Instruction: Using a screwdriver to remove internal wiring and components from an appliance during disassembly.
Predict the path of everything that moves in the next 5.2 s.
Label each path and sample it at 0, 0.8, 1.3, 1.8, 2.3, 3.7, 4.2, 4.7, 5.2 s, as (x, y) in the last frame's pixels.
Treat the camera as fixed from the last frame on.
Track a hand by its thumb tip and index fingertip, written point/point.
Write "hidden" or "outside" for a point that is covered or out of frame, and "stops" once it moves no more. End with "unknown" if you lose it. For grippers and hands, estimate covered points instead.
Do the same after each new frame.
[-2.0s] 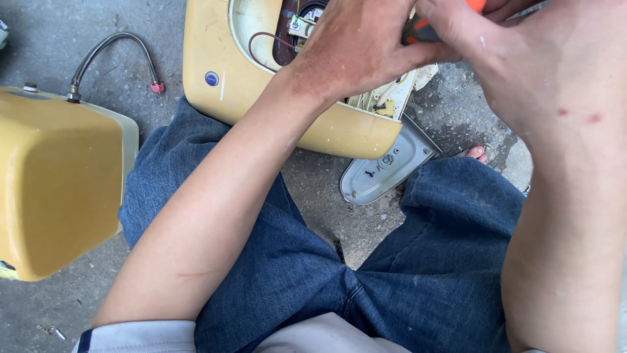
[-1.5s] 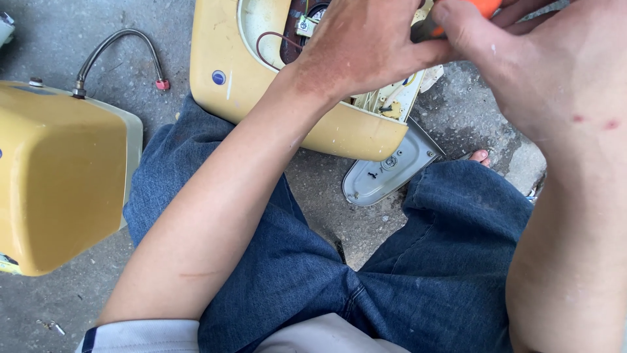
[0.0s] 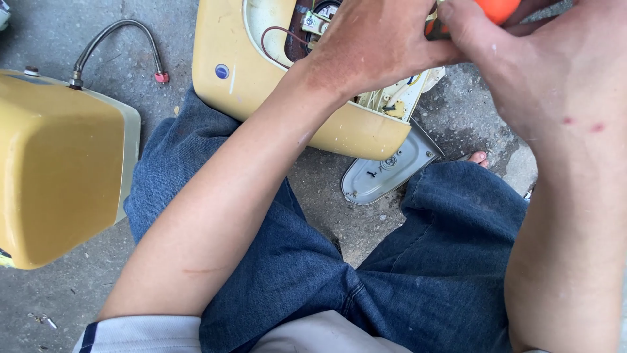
orange and grey screwdriver: (449, 20) (468, 15) (464, 9) (459, 11) (466, 6) (459, 7) hidden hidden hidden
left hand: (473, 52)/(452, 4) (456, 52)/(471, 7) (461, 47)/outside (456, 48)/outside (456, 39)/outside (446, 35)/(444, 7) unknown
right hand: outside (481, 27)/outside (458, 21)/outside (463, 22)/outside (473, 11)/outside (508, 14)/outside (416, 68)/(422, 60) (405, 55)/(406, 63) (444, 62)/(436, 82)

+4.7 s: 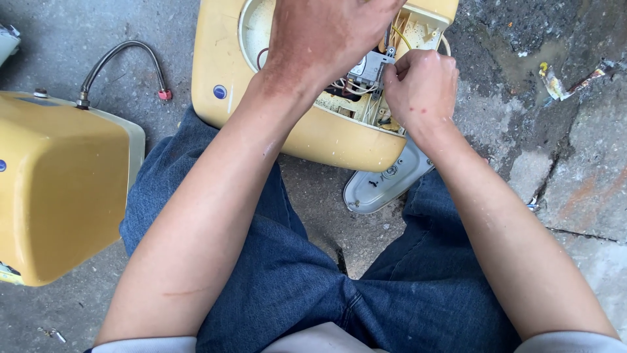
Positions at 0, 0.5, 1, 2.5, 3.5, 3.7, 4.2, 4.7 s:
orange and grey screwdriver: hidden hidden hidden (410, 68) (409, 67) (420, 72) (438, 61) (440, 48)
right hand: (398, 71)/(400, 78) (436, 77)/(430, 96) (426, 159)/(425, 166) (472, 171)/(487, 156) (426, 30)/(449, 60) (428, 36)/(454, 55) (429, 69)/(457, 50) (472, 1)/(452, 27)

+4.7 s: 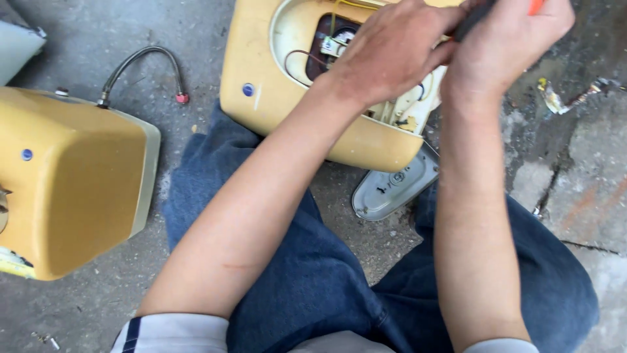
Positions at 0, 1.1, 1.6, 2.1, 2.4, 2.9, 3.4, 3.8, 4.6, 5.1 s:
orange and grey screwdriver: (475, 20) (482, 45) (475, 53) (488, 45) (485, 46) (483, 46) (484, 51) (473, 47) (479, 48) (468, 48)
left hand: (456, 49)/(457, 32) (460, 74)/(492, 25) (471, 80)/(488, 33) (468, 70)/(490, 27) (467, 77)/(491, 22) (467, 79)/(488, 28) (467, 77)/(491, 31) (469, 86)/(493, 28) (472, 78)/(469, 34) (464, 78)/(467, 40)
right hand: outside (504, 68)/(509, 24) (493, 75)/(495, 37) (504, 62)/(516, 28) (479, 57)/(506, 31) (489, 63)/(510, 19) (493, 64)/(510, 13) (483, 64)/(507, 34) (476, 37)/(515, 28) (482, 53)/(509, 24)

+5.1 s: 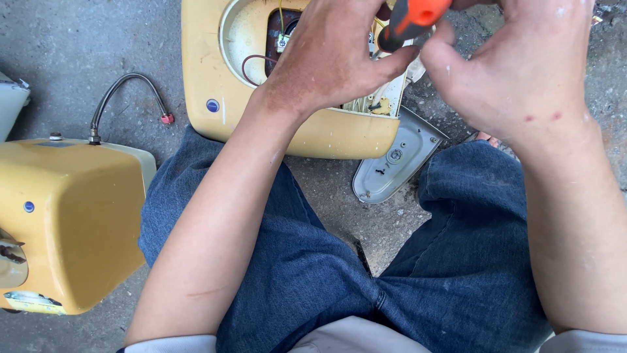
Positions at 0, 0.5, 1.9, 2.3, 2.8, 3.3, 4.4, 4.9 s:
orange and grey screwdriver: (408, 20) (422, 23) (383, 20) outside outside (270, 8) outside outside
left hand: (413, 51)/(404, 11) (414, 53)/(401, 13) (411, 40)/outside outside outside outside outside outside

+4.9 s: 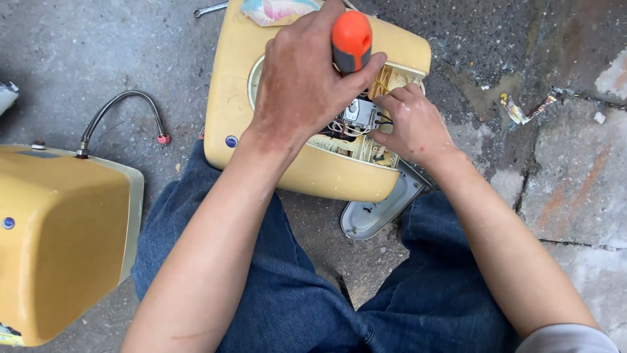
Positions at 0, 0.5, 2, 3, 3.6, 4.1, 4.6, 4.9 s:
orange and grey screwdriver: (351, 47) (359, 49) (415, 56) (411, 56) (409, 60) (432, 58) (441, 74) (438, 81)
left hand: (380, 55)/(350, 28) (388, 61)/(361, 26) (417, 79)/(417, 33) (421, 83)/(413, 40) (421, 71)/(410, 45) (432, 90)/(424, 50) (429, 105)/(440, 57) (435, 107)/(456, 54)
right hand: (379, 136)/(380, 103) (379, 141)/(387, 97) (413, 75)/(433, 40) (421, 67)/(439, 44) (416, 37)/(442, 44) (414, 62)/(435, 35) (437, 85)/(463, 57) (459, 98)/(454, 58)

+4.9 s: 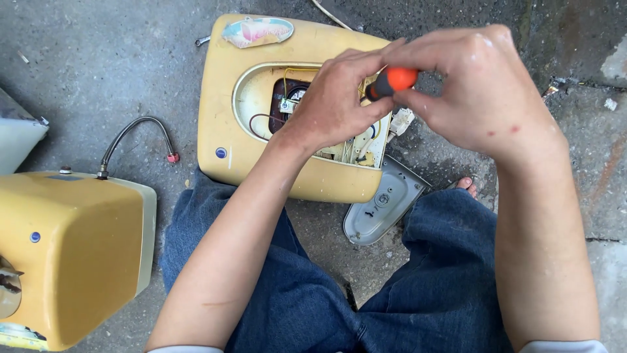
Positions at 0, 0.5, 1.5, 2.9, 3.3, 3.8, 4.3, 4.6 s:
orange and grey screwdriver: (390, 82) (390, 88) (407, 93) (401, 107) (388, 111) (404, 107) (393, 107) (396, 112)
left hand: (394, 105)/(403, 59) (391, 112)/(400, 77) (405, 118)/(404, 82) (399, 125)/(401, 94) (396, 125)/(395, 91) (387, 126)/(389, 102) (390, 129)/(388, 101) (384, 134)/(395, 99)
right hand: (407, 94)/(395, 61) (403, 95)/(393, 69) (402, 98)/(412, 77) (400, 119)/(407, 69) (407, 129)/(392, 80) (394, 122)/(405, 81) (383, 118)/(397, 85) (406, 131)/(392, 93)

